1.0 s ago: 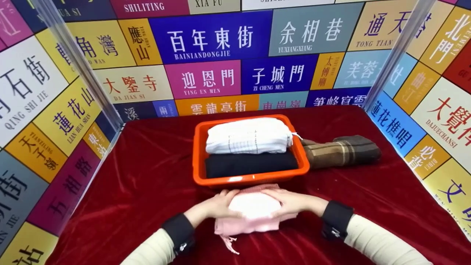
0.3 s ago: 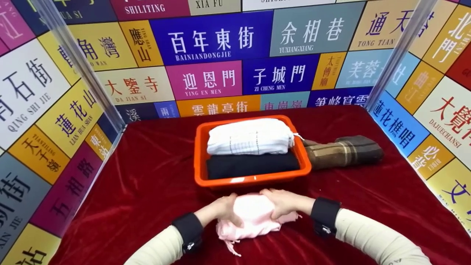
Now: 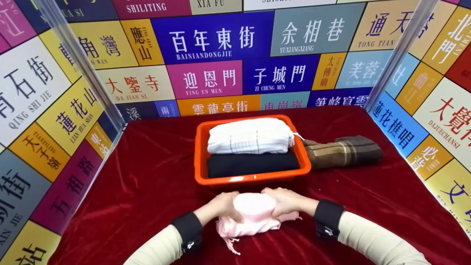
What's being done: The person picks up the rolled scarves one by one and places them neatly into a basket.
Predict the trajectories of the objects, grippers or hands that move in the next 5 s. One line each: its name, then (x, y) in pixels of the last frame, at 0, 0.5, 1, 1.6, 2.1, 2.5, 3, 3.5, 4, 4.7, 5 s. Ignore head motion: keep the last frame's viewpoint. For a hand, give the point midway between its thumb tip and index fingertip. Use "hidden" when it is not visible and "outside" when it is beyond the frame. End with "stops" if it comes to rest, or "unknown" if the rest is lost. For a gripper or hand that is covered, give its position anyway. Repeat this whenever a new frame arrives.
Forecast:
rolled pink scarf: (255, 213) (257, 205) (249, 157) (254, 157) (253, 160) stops
left hand: (246, 208) (247, 200) (239, 152) (245, 153) (249, 155) (251, 159) (256, 156) (258, 159) (249, 212) (234, 212) (234, 209)
right hand: (272, 204) (274, 195) (269, 146) (270, 153) (264, 155) (265, 157) (272, 153) (339, 139) (337, 149) (332, 153) (334, 150)

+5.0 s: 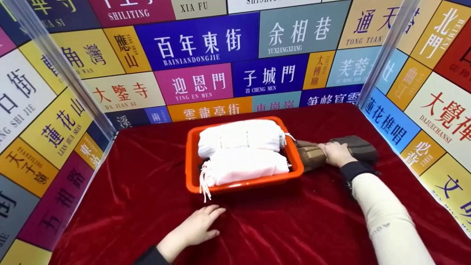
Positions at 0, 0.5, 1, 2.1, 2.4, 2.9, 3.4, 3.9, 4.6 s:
rolled brown plaid scarf: (336, 154) (344, 140) (304, 180) (251, 223) (254, 222) (255, 222) (255, 222) (255, 210) (242, 144)
left hand: (227, 216) (229, 217) (229, 213) (244, 209) (241, 213) (233, 219) (233, 220) (226, 208) (207, 139)
right hand: (327, 149) (349, 133) (309, 172) (249, 212) (266, 213) (284, 213) (285, 212) (287, 199) (282, 134)

